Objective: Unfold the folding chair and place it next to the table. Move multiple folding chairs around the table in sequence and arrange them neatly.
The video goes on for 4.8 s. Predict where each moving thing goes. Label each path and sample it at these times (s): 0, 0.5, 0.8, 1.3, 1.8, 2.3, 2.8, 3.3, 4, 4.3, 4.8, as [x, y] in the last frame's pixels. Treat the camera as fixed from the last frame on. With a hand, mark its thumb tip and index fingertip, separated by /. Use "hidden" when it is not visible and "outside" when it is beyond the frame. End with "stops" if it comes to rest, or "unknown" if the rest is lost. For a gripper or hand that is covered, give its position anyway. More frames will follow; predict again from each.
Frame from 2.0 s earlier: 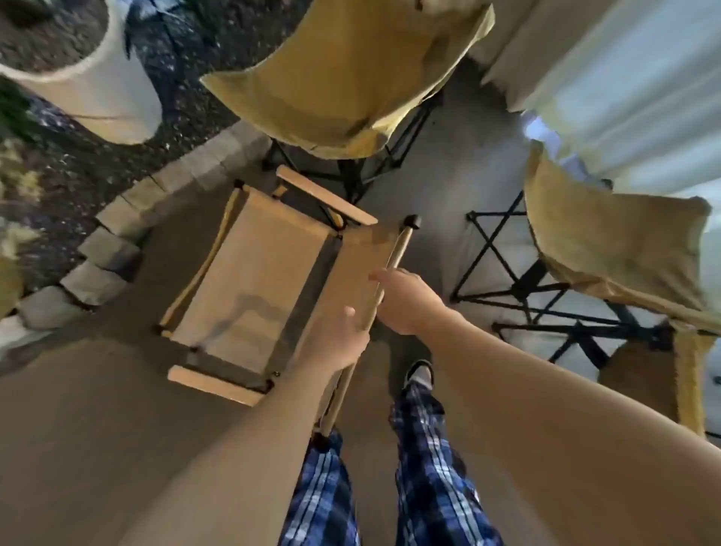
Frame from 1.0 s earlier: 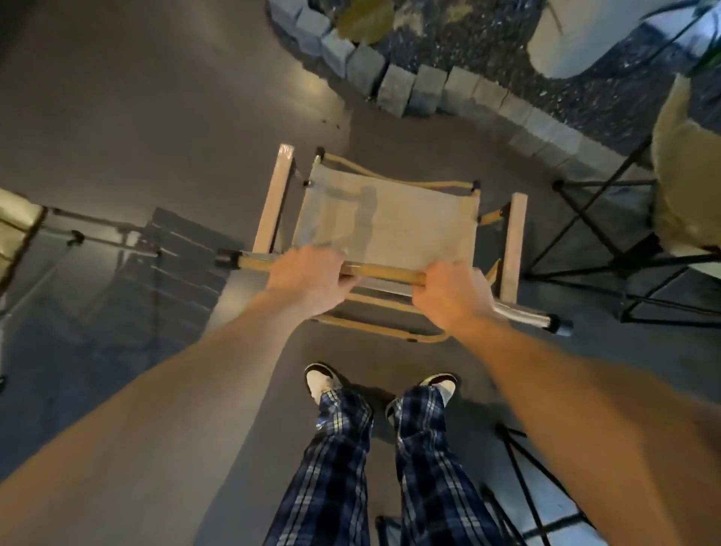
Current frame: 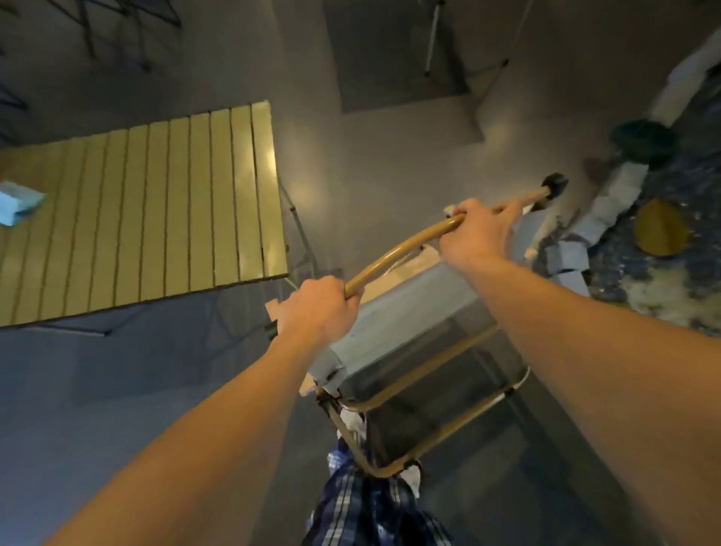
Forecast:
beige folding chair with wooden armrests: [411, 321] [376, 217] [365, 192] [398, 176] [388, 195] [389, 204] [394, 201] [401, 186] stops
left hand: [360, 285]/[344, 305] [380, 188]/[375, 206] [371, 127]/[374, 139] [475, 129]/[465, 143] [475, 172]/[471, 183] [481, 177]/[477, 183] [489, 179]/[486, 187] [402, 238]/[401, 239] outside outside outside
right hand: [447, 233]/[450, 218] [381, 115]/[390, 114] [358, 63]/[353, 54] [461, 79]/[462, 78] [468, 117]/[469, 108] [473, 123]/[475, 116] [479, 118]/[484, 92] [367, 203]/[358, 199] outside outside unknown

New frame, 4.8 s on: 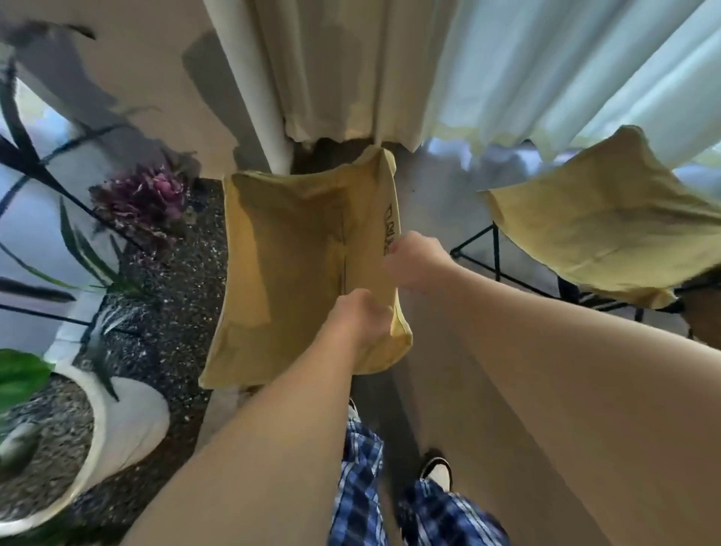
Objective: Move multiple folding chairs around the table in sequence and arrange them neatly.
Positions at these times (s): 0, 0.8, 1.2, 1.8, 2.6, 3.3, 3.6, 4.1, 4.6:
yellow canvas camping chair: [304, 270] [317, 250] [341, 342] outside outside outside outside outside outside
left hand: [387, 302]/[374, 309] [388, 310]/[380, 314] [427, 461]/[429, 449] outside outside outside outside outside outside
right hand: [392, 264]/[390, 271] [412, 259]/[400, 258] [421, 377]/[400, 374] outside outside outside outside outside outside

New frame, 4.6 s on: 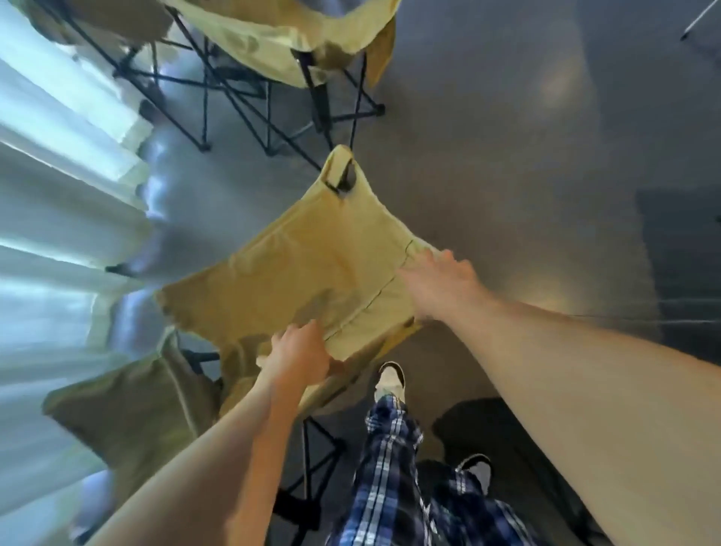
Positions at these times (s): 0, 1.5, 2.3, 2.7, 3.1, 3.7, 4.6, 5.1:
yellow canvas camping chair with corner strap: [310, 287] outside outside outside outside outside stops
yellow canvas camping chair: [130, 417] [130, 417] [130, 417] [130, 417] [130, 417] [130, 417] outside [265, 507]
left hand: [340, 366]/[321, 339] [702, 199]/[713, 218] [692, 141]/[681, 158] [698, 135]/[686, 144] [717, 154]/[702, 146] outside/[707, 467] [244, 527]/[263, 527] [391, 413]/[394, 419]
right hand: [418, 307]/[402, 277] outside outside outside outside [630, 523]/[634, 538] [222, 446]/[220, 443] [300, 384]/[286, 389]

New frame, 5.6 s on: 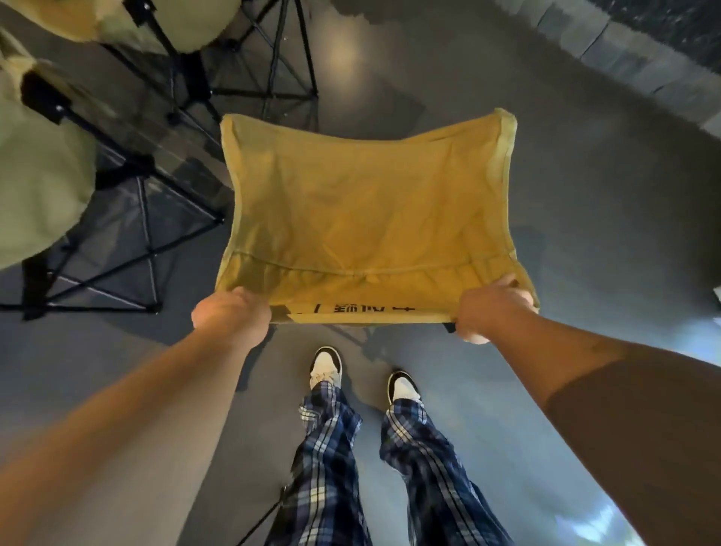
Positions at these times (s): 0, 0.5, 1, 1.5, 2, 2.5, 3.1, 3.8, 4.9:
yellow canvas camping chair: [372, 220] [30, 420] outside outside outside outside outside outside outside
left hand: [239, 318]/[241, 312] outside outside outside outside outside outside outside outside
right hand: [469, 342]/[494, 302] [276, 333]/[282, 329] outside outside outside outside outside outside outside

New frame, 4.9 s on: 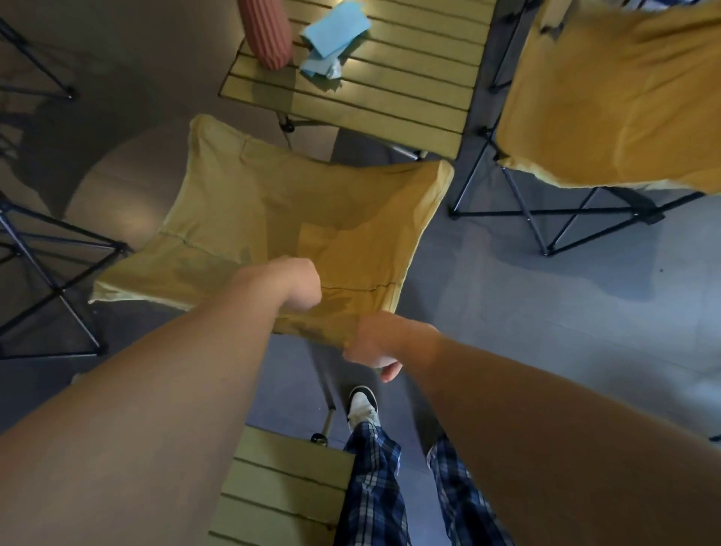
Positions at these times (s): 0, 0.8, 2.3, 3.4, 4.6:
left hand: [302, 295]/[306, 307] outside outside outside outside
right hand: [361, 350]/[370, 362] outside outside outside outside

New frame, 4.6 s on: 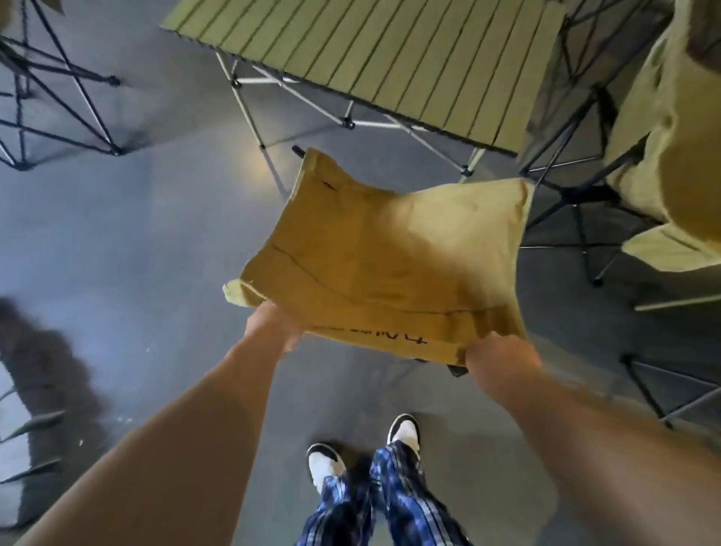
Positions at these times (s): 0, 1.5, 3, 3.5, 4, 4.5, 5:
yellow canvas camping chair: [394, 265] [412, 257] hidden hidden hidden hidden hidden
left hand: [293, 311]/[290, 315] [269, 292]/[251, 263] unknown
right hand: [489, 360]/[482, 366] [485, 383]/[484, 367] unknown

